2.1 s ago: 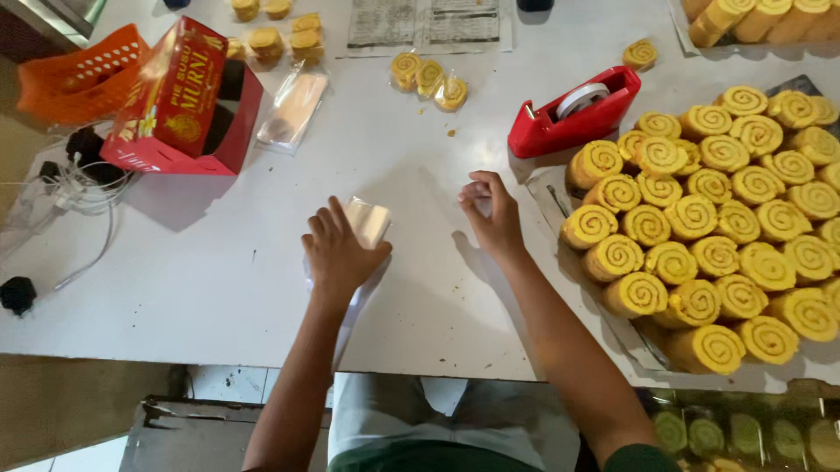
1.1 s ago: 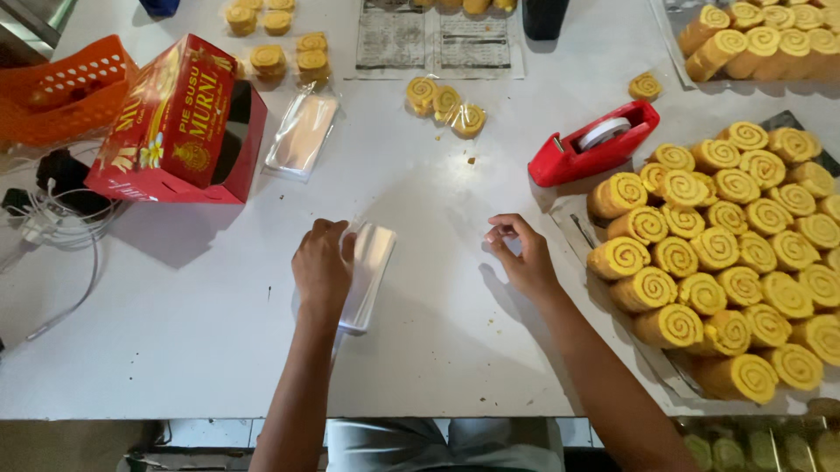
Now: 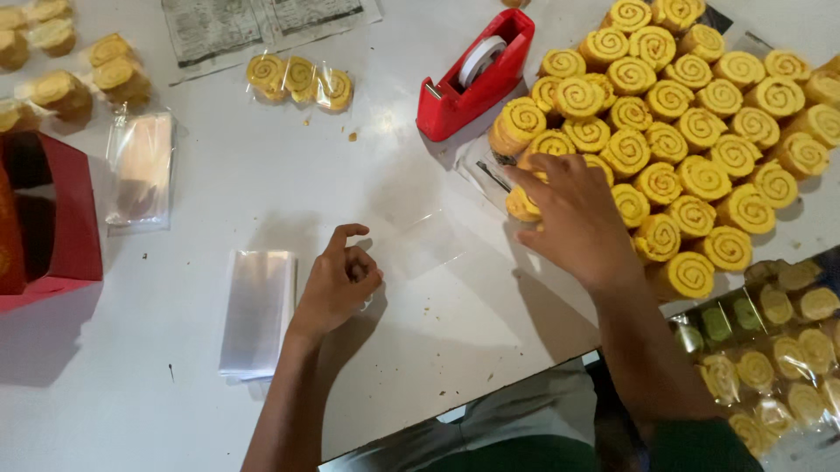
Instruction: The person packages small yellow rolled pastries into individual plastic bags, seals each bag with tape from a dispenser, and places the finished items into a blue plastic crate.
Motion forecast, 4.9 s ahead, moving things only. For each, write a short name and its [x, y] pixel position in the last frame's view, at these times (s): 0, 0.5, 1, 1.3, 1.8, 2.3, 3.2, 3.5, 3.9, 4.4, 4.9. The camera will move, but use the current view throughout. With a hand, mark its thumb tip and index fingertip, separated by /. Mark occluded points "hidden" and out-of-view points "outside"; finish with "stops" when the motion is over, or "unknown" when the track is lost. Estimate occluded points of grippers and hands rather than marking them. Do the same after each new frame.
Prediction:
yellow rolled pastry slice: [526, 203] [530, 197] [511, 191] [405, 250] [396, 250] [397, 248] [388, 251] [401, 247] stops
clear plastic wrapper: [423, 248] [423, 248] [423, 248] [423, 248] [423, 248] [414, 241] [398, 247] [409, 240] [410, 238] [417, 237] [416, 231]
left hand: [375, 280]/[368, 237] [373, 279]/[371, 239] [372, 272]/[369, 242] [371, 272]/[365, 239] [368, 269]/[361, 234] [382, 258]/[380, 234] [367, 264]/[376, 232] [387, 265]/[394, 242] [392, 264]/[392, 243] [387, 265]/[394, 242] [390, 263]/[393, 251]
right hand: [513, 234]/[502, 176] [533, 222]/[532, 181] [500, 218]/[504, 184] [390, 271]/[406, 230] [413, 276]/[410, 221] [437, 254]/[432, 224] [401, 276]/[394, 240] [429, 261]/[399, 238] [417, 266]/[400, 225] [425, 243]/[422, 215] [435, 214]/[435, 203]

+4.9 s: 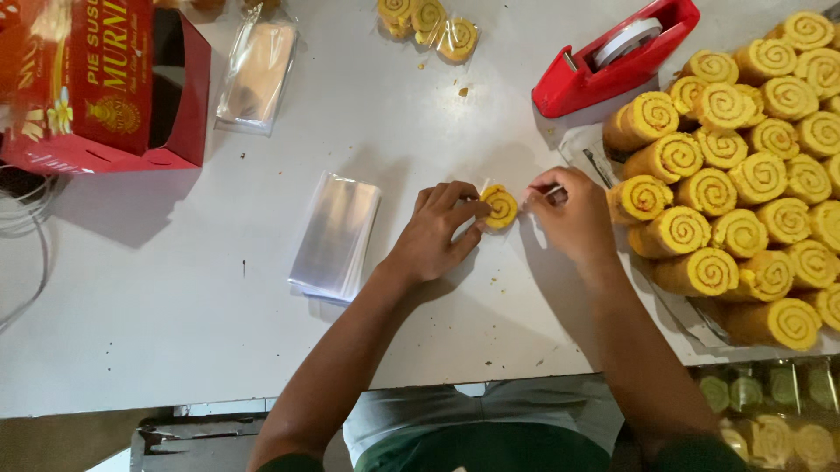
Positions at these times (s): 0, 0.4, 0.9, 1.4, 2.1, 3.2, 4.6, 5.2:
yellow rolled pastry slice: [497, 207] [494, 208] [494, 206] [497, 206] [495, 206] [493, 209] [495, 204] [524, 227]
clear plastic wrapper: [500, 205] [495, 205] [495, 205] [498, 204] [496, 203] [493, 209] [494, 204] [526, 231]
red tape dispenser: [614, 56] [614, 56] [614, 56] [614, 56] [617, 55] [606, 75] stops
left hand: [481, 226]/[485, 215] [483, 227]/[488, 218] [486, 228]/[490, 217] [487, 229]/[490, 216] [486, 228]/[490, 215] [485, 230]/[490, 215] [486, 230]/[491, 215] [515, 239]/[514, 216]
right hand: [535, 190]/[539, 180] [512, 203]/[511, 186] [513, 199]/[509, 189] [582, 97]/[579, 89] [574, 67]/[572, 70] [521, 121]/[525, 124] [501, 210]/[512, 185] [533, 230]/[554, 214]

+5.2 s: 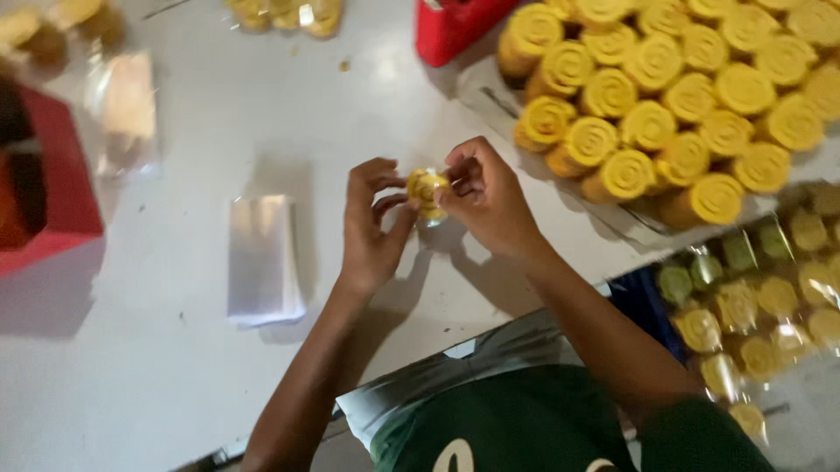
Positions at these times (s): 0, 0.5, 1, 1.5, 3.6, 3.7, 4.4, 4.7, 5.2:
yellow rolled pastry slice: [427, 191] [760, 352] [764, 373] [767, 389] hidden hidden hidden hidden hidden
yellow rolled pastry slice: [546, 121] [546, 121] [546, 121] [546, 121] [546, 121] [546, 121] [546, 121] [543, 126] [521, 128]
clear plastic wrapper: [428, 195] [759, 352] [763, 373] [767, 389] hidden hidden hidden hidden hidden
clear plastic wrapper: hidden hidden hidden hidden [270, 249] [270, 249] [450, 215] stops
left hand: [421, 207]/[410, 185] [756, 344]/[758, 323] [759, 390]/[781, 390] [797, 374]/[823, 371] [282, 240]/[253, 235] [281, 241]/[263, 235] [429, 237]/[423, 213] [427, 231]/[434, 212] [418, 222]/[419, 204]
right hand: [439, 191]/[456, 167] [754, 363]/[782, 347] [735, 384]/[739, 371] [789, 380]/[817, 362] unknown

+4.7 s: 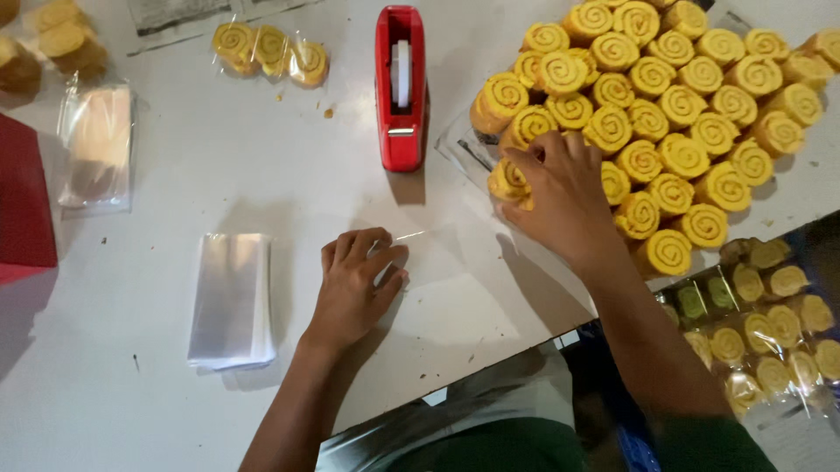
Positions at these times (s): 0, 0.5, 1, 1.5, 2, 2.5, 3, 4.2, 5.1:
yellow rolled pastry slice: [512, 180] [492, 181] [406, 258] [398, 254] [394, 228] stops
clear plastic wrapper: [423, 257] [423, 257] [423, 257] [415, 250] [405, 222] [402, 223] [401, 227] [407, 222] [410, 221]
left hand: [401, 274]/[408, 255] [392, 265]/[394, 248] [369, 265]/[356, 251] [374, 260]/[350, 233] [383, 244]/[380, 236] [378, 229]/[378, 225] [377, 230]/[378, 221] [371, 237]/[383, 229] [379, 233]/[385, 220]
right hand: [504, 207]/[511, 157] [478, 206]/[480, 163] [399, 290]/[398, 234] [432, 263]/[431, 241] [407, 217]/[407, 193] [397, 217]/[395, 204] [392, 223]/[388, 212] [385, 145]/[393, 161] [400, 221]/[396, 213]

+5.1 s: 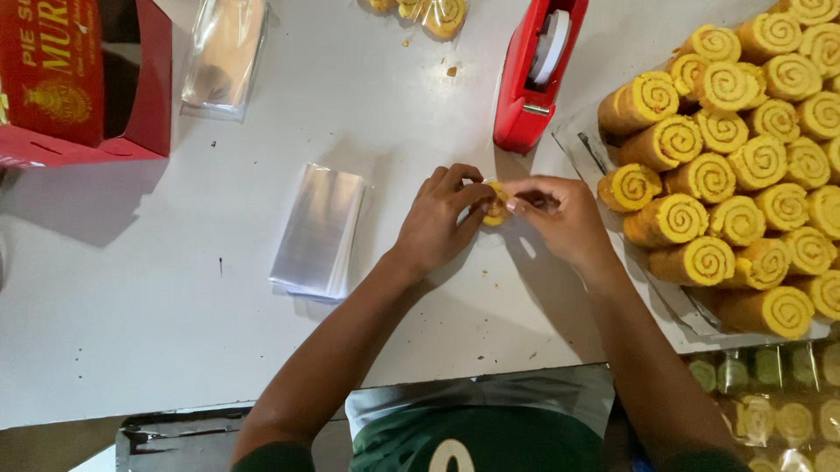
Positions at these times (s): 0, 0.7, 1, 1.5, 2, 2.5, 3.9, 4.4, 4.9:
yellow rolled pastry slice: [493, 203] [493, 203] [494, 203] [494, 202] [495, 203] [496, 202] outside outside outside
clear plastic wrapper: [493, 202] [493, 203] [494, 203] [494, 202] [495, 203] [496, 202] outside outside outside
left hand: [482, 207]/[492, 196] [484, 201]/[491, 185] [484, 200]/[489, 185] [484, 203]/[491, 193] [481, 200]/[491, 187] [484, 201]/[479, 171] outside outside [772, 441]/[785, 435]
right hand: [510, 201]/[508, 192] [507, 206]/[513, 166] [503, 205]/[510, 167] [487, 200]/[508, 169] [488, 196]/[517, 166] [501, 238]/[528, 184] outside outside outside

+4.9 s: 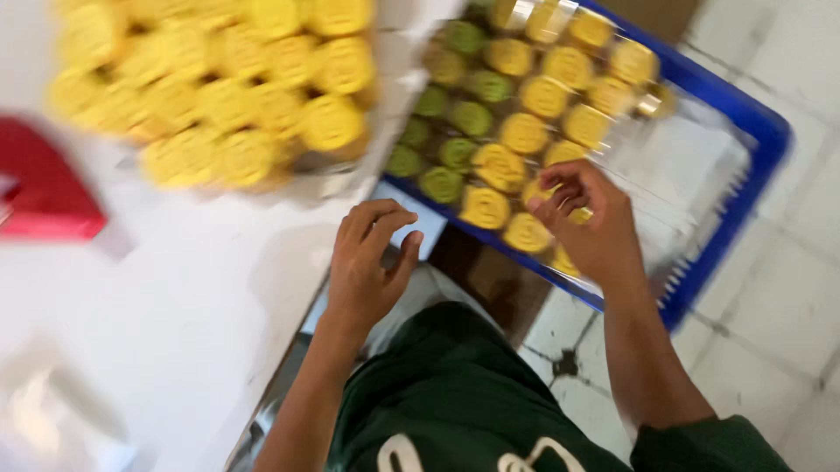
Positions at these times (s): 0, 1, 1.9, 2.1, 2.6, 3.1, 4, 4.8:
yellow rolled pastry slice: [111, 203] [111, 203] [140, 187] [149, 179] [107, 290] [113, 318] [88, 327] [98, 322]
clear plastic wrapper: hidden [47, 419] [126, 315] [143, 304] [122, 322] [122, 322] [101, 322] [106, 314]
left hand: [419, 231]/[417, 218] [74, 401]/[66, 398] [154, 314]/[140, 294] [173, 307]/[157, 281] [119, 332]/[85, 320] [128, 331]/[111, 322] [121, 326]/[89, 306] [114, 333]/[109, 312]
right hand: [530, 198]/[546, 174] [27, 371]/[53, 341] [171, 172]/[128, 161] [197, 179]/[147, 157] [146, 308]/[108, 270] [161, 322]/[115, 285] [130, 330]/[89, 284] [152, 287]/[137, 297]

